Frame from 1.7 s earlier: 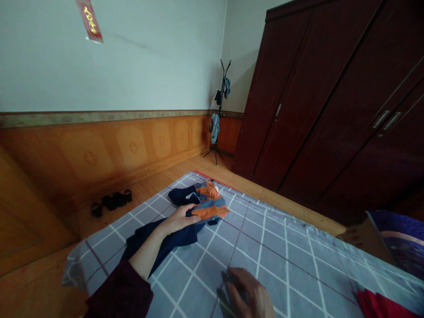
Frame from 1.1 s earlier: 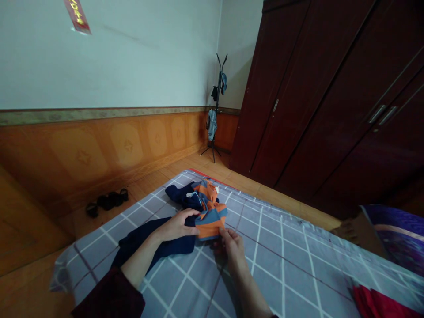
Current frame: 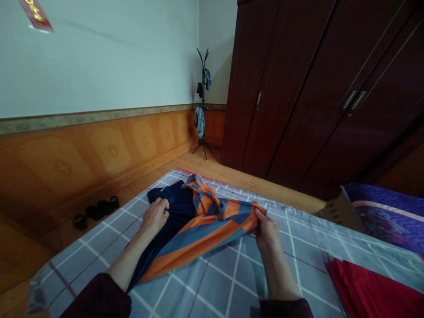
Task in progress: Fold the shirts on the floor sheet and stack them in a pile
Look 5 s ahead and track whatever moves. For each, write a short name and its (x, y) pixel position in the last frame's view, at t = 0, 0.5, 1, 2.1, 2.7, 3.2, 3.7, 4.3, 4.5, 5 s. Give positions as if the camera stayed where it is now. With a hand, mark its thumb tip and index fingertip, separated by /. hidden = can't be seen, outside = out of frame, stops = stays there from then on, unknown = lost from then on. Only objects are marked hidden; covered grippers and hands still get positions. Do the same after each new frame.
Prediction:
orange and blue striped T-shirt: (211, 224) (235, 236) (220, 231) (212, 268) (203, 270) (221, 261) (274, 266) (257, 256) (249, 216) (260, 191)
navy shirt with light blue trim: (166, 216) (158, 217) (152, 220) (152, 220) (152, 220) (152, 220) (148, 219) (129, 250) stops
left hand: (163, 211)/(167, 209) (175, 211)/(178, 200) (195, 232)/(198, 210) (196, 223)/(195, 231) (199, 231)/(198, 230) (201, 237)/(207, 239) (182, 221)/(186, 214) (223, 255)/(231, 243) (192, 183)/(195, 180) (186, 50)/(186, 63)
right hand: (253, 209)/(253, 209) (259, 213)/(275, 206) (204, 271)/(201, 279) (209, 243)/(207, 247) (205, 236)/(194, 223) (238, 214)/(232, 212) (388, 236)/(372, 226) outside outside outside

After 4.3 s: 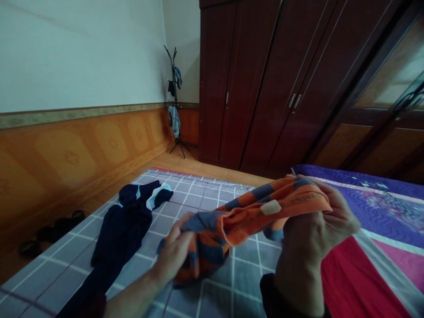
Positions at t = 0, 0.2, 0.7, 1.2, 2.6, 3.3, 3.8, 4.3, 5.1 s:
orange and blue striped T-shirt: (229, 228) (220, 196) (226, 175) (235, 204) (216, 258) (217, 254) (222, 236) (218, 234) (212, 232)
left hand: (196, 224)/(203, 215) (163, 168)/(166, 165) (143, 67)/(147, 71) (155, 119)/(165, 119) (116, 312)/(135, 289) unknown
right hand: (302, 188)/(298, 177) (324, 172)/(319, 155) (350, 144)/(350, 141) (371, 170)/(379, 174) unknown

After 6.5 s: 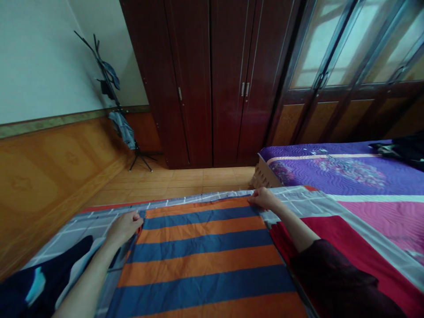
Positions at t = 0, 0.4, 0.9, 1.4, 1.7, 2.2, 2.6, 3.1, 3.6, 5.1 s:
orange and blue striped T-shirt: (205, 265) (208, 268) (202, 271) (198, 270) (196, 266) (199, 272) (201, 269) (207, 273) (204, 287) (207, 277)
left hand: (141, 219)/(138, 225) (134, 220)/(133, 225) (140, 221)/(132, 228) (140, 224)/(133, 229) (131, 216)/(126, 222) unknown
right hand: (250, 200)/(252, 204) (247, 195)/(249, 199) (247, 201)/(250, 206) (243, 205)/(246, 208) (251, 195)/(251, 199) (244, 197)/(248, 199) (245, 191)/(247, 196) (242, 193)/(248, 197) (240, 198)/(246, 195) outside/(209, 293)

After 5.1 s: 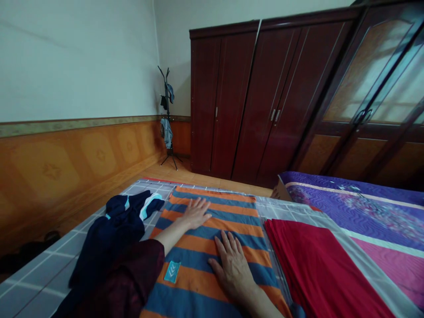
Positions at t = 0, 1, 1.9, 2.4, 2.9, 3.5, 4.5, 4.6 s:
left hand: (211, 215)/(209, 203) (190, 201)/(189, 194) stops
right hand: (211, 260)/(215, 238) (198, 266)/(201, 239) (251, 199)/(256, 198) unknown

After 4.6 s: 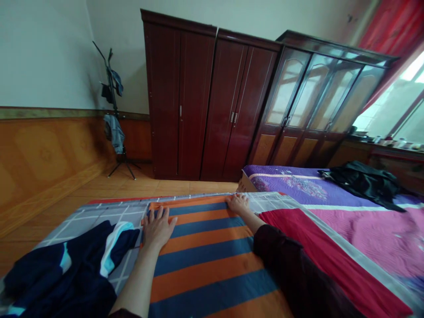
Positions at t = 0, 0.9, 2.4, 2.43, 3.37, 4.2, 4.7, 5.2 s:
orange and blue striped T-shirt: (205, 263) (205, 263) (205, 263) (205, 263) (205, 263) (229, 301) outside outside
navy shirt with light blue trim: (68, 272) (68, 272) outside outside outside stops
left hand: (175, 218)/(167, 208) (169, 215)/(163, 207) outside/(92, 314) outside outside unknown
right hand: (224, 198)/(228, 194) (219, 202)/(224, 192) (231, 244)/(231, 227) (231, 244)/(231, 227) (231, 244)/(230, 227) outside unknown

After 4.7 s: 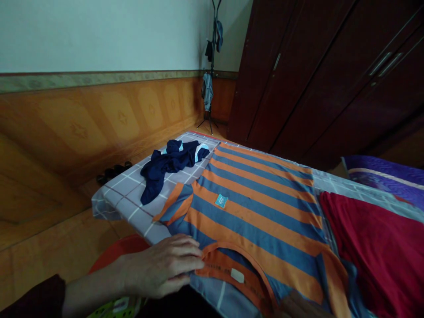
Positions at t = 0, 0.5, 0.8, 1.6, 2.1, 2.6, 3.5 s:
orange and blue striped T-shirt: (255, 214) (254, 207) (254, 206) (262, 201) (267, 201) (272, 203) (270, 208)
left hand: (191, 273)/(207, 269) (163, 196)/(164, 193) (179, 188)/(177, 190) (181, 186)/(178, 186) (178, 193)/(173, 192) (177, 192)/(175, 190) (202, 185)/(211, 180)

